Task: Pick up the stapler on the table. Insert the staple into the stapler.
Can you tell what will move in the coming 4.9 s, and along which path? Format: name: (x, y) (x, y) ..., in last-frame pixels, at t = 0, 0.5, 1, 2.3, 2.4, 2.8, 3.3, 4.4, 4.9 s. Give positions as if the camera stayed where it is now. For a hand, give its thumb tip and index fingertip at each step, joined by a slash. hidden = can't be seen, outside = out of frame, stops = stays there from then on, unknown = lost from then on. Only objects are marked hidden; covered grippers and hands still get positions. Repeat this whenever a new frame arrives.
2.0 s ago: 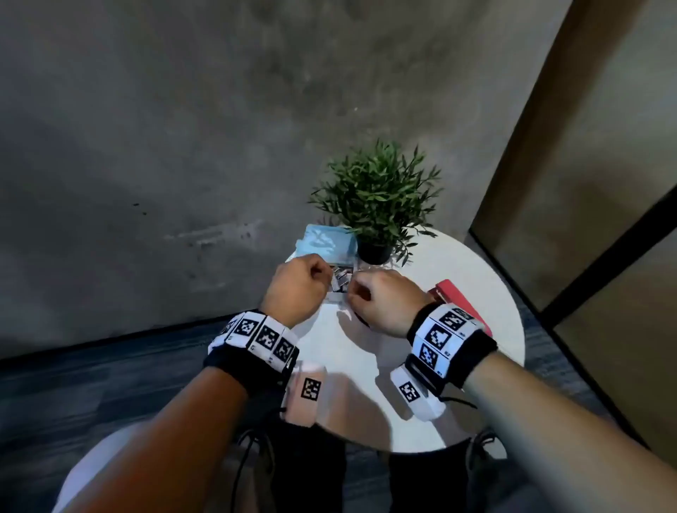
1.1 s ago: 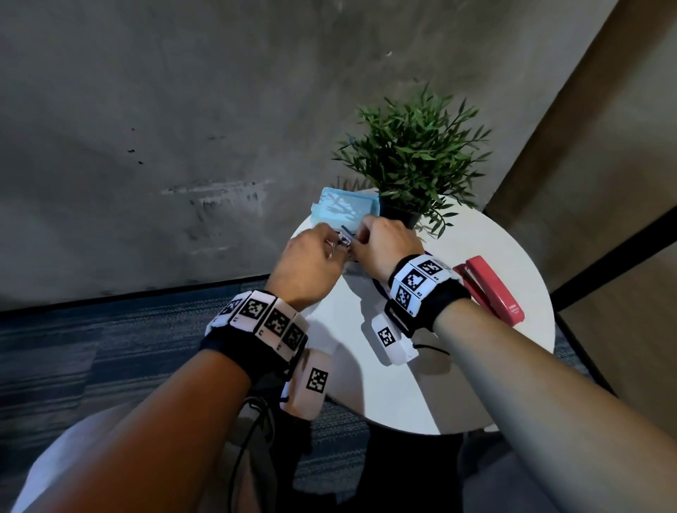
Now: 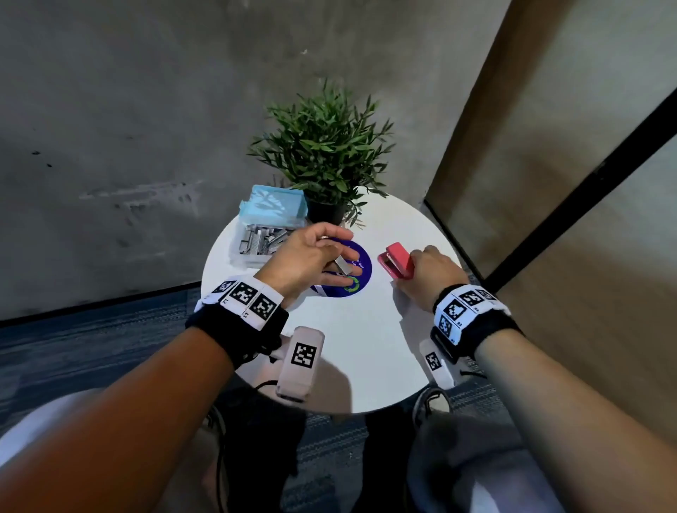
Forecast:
red stapler: (399, 262) (373, 274) (368, 259) (354, 227) (356, 239) (356, 287) (375, 285) (367, 289) (361, 289)
silver staple strip: (342, 264) hidden hidden (272, 229) (276, 228) (295, 245) (295, 264) (311, 226) (306, 222)
left hand: (339, 248)/(349, 240) (336, 245)/(347, 252) (332, 236)/(340, 252) (275, 205)/(296, 211) (279, 204)/(297, 217) (311, 209)/(321, 232) (302, 250)/(314, 241) (309, 220)/(314, 220) (305, 215)/(312, 207)
right hand: (395, 280)/(411, 269) (373, 287)/(388, 282) (354, 262)/(373, 258) (424, 221)/(413, 221) (407, 242)/(408, 234) (353, 276)/(343, 291) (367, 273)/(366, 287) (361, 281)/(361, 291) (353, 281)/(352, 289)

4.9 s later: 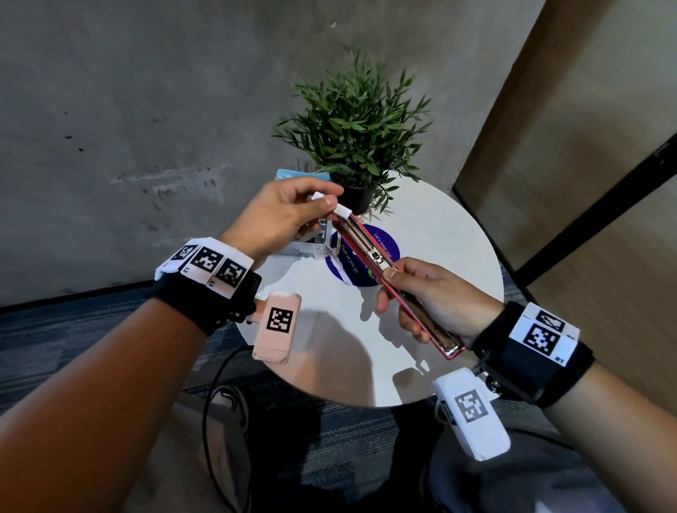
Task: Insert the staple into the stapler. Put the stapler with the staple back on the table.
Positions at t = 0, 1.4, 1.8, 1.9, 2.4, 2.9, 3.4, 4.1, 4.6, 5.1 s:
red stapler: (392, 279) (390, 279) (390, 276) (390, 276) (390, 277) (389, 275) (387, 273) (387, 275) (395, 272) (399, 244)
silver staple strip: (334, 206) (338, 207) (338, 207) (338, 208) (338, 208) (347, 216) (351, 224) (351, 225) (356, 220) (348, 214)
left hand: (334, 199)/(340, 191) (340, 199)/(339, 187) (338, 199)/(338, 187) (338, 199)/(338, 187) (339, 201)/(340, 189) (350, 207)/(347, 197) (350, 215)/(350, 199) (351, 223)/(358, 208) (358, 218)/(369, 207) (344, 209)/(354, 205)
right hand: (383, 270)/(382, 278) (381, 270)/(382, 277) (382, 268)/(381, 275) (382, 268)/(381, 275) (381, 269)/(381, 276) (381, 266)/(379, 274) (379, 266)/(379, 274) (377, 267)/(377, 276) (383, 264)/(382, 275) (431, 231)/(393, 230)

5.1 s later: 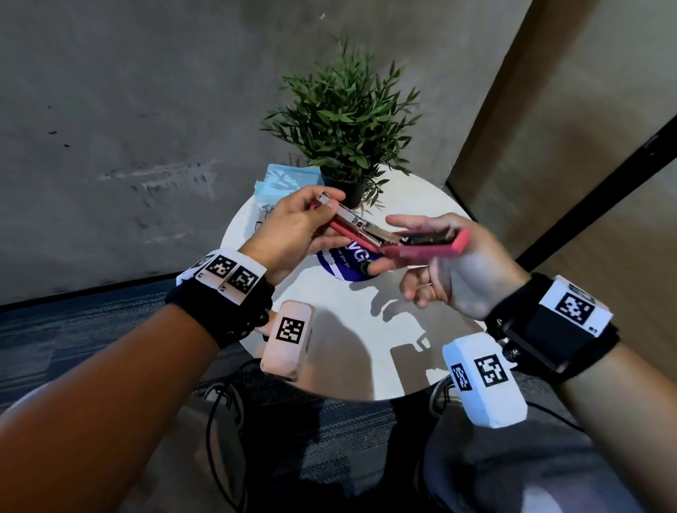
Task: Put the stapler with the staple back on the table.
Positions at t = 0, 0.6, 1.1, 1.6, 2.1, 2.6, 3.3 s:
red stapler: (389, 238) (395, 230) (389, 233) (393, 225) (383, 239) (398, 256) (396, 263)
left hand: (333, 203)/(344, 199) (366, 240)/(373, 221) (372, 232)/(380, 226) (367, 221)/(378, 219) (364, 230)/(379, 228) (370, 231)/(381, 227) (378, 234)/(384, 219)
right hand: (420, 224)/(382, 223) (395, 238)/(410, 239) (375, 255)/(393, 207) (372, 251)/(388, 194) (366, 263)/(375, 213) (390, 242)/(391, 233) (377, 245)/(384, 238)

